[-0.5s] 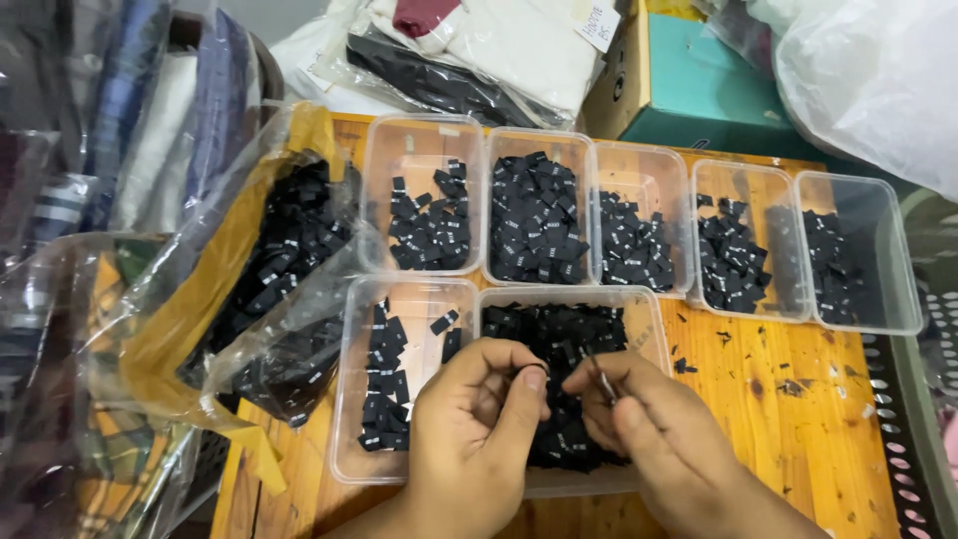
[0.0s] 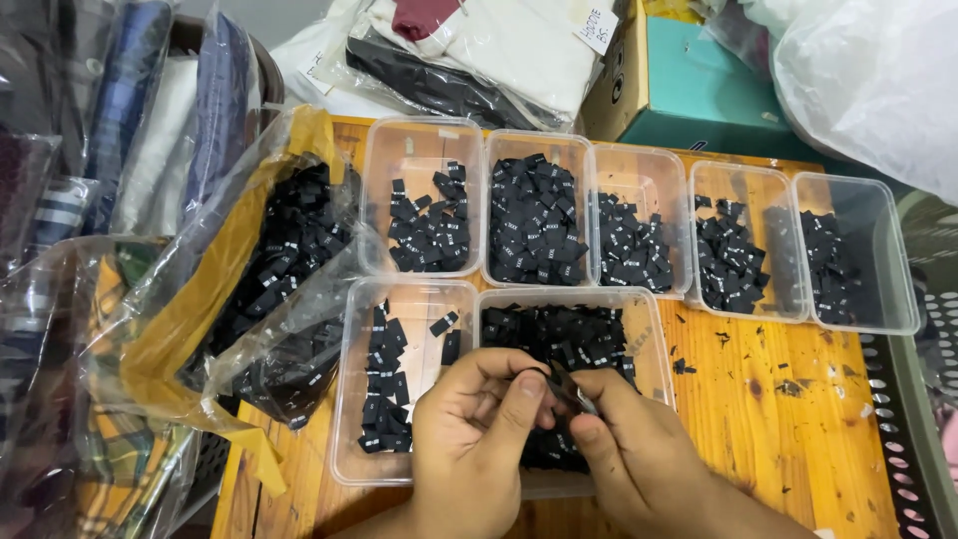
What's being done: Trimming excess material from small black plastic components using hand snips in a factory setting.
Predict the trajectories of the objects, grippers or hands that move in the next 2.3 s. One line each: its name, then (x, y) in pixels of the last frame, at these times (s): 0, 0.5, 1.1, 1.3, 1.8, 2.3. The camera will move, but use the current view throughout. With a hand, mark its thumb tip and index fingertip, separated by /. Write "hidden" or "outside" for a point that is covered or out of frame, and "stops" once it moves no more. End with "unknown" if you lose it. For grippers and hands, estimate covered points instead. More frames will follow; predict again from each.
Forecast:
metal thread snips: (570, 391) (570, 395) (570, 395) (570, 395) (647, 391) (653, 371)
small black label piece: (540, 373) (542, 379) (542, 378) (544, 379) (595, 404) hidden
left hand: (535, 378)/(543, 375) (539, 386)/(544, 382) (541, 386)/(546, 382) (540, 386)/(545, 382) (587, 406)/(592, 390) (565, 389)/(581, 363)
right hand: (583, 423)/(565, 394) (580, 428)/(561, 397) (580, 427)/(558, 399) (582, 426)/(564, 405) (608, 411)/(602, 396) (605, 379)/(605, 388)

